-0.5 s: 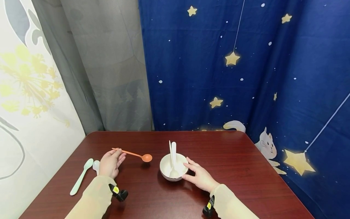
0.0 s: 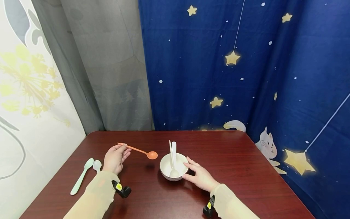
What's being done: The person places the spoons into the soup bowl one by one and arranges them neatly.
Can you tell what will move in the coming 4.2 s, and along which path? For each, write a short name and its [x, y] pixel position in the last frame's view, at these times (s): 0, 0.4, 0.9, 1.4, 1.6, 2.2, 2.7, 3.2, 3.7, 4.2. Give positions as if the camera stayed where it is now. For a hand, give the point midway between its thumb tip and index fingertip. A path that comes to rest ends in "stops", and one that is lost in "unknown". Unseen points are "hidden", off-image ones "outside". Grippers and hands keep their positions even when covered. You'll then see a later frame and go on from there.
orange long-handled spoon: [141, 151] [147, 150] [154, 153] [161, 158] [163, 160] [166, 162] [167, 162] [170, 162] stops
left hand: [122, 144] [128, 142] [137, 144] [146, 146] [148, 148] [153, 149] [155, 148] [159, 147] [162, 147] [163, 148]

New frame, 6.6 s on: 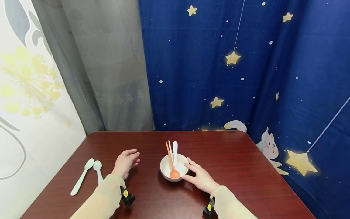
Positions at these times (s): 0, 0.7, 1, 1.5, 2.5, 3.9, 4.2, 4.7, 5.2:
pale blue-white spoon: [99, 175] [99, 175] [99, 175] [99, 175] [100, 175] [112, 170] stops
left hand: [134, 152] [121, 157] [114, 158] [98, 165] [96, 172] [107, 170] [108, 173] [107, 176] [107, 176]

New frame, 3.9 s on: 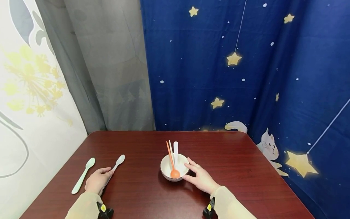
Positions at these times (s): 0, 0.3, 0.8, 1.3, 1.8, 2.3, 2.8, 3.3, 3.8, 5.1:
pale blue-white spoon: [114, 169] [114, 169] [113, 170] [114, 169] [115, 168] [119, 168] [118, 167] [118, 166] [120, 166] [139, 152]
left hand: [108, 169] [109, 172] [108, 175] [108, 175] [108, 175] [111, 174] [108, 169] [104, 167] [105, 163] [126, 146]

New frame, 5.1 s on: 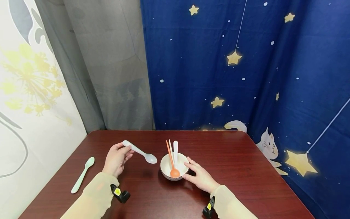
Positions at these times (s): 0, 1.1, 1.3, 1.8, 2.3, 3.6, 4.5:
pale blue-white spoon: [139, 151] [163, 155] [165, 157] [167, 160] [168, 160] [170, 160] [171, 161]
left hand: [126, 145] [151, 144] [154, 146] [157, 149] [159, 150] [160, 149] [146, 151]

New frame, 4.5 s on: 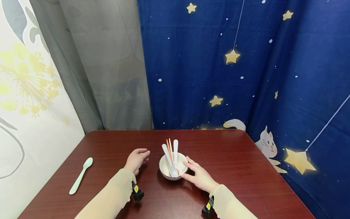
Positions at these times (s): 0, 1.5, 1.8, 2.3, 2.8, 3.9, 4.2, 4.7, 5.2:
mint green spoon: [81, 176] [81, 176] [81, 176] [81, 176] [82, 174] [92, 173] [100, 171] [102, 170] [99, 170]
left hand: [145, 151] [104, 159] [95, 161] [81, 165] [77, 172] [90, 173] [95, 171] [94, 178] unknown

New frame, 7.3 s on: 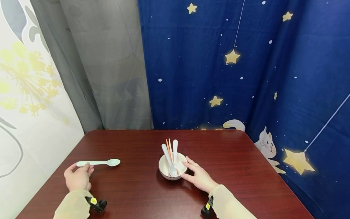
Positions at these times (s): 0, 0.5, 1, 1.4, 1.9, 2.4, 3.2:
mint green spoon: [98, 163] [105, 160] [115, 157] [125, 155] [140, 152] [151, 152] [164, 157]
left hand: [79, 163] [88, 158] [100, 153] [109, 150] [124, 146] [138, 143] [153, 146]

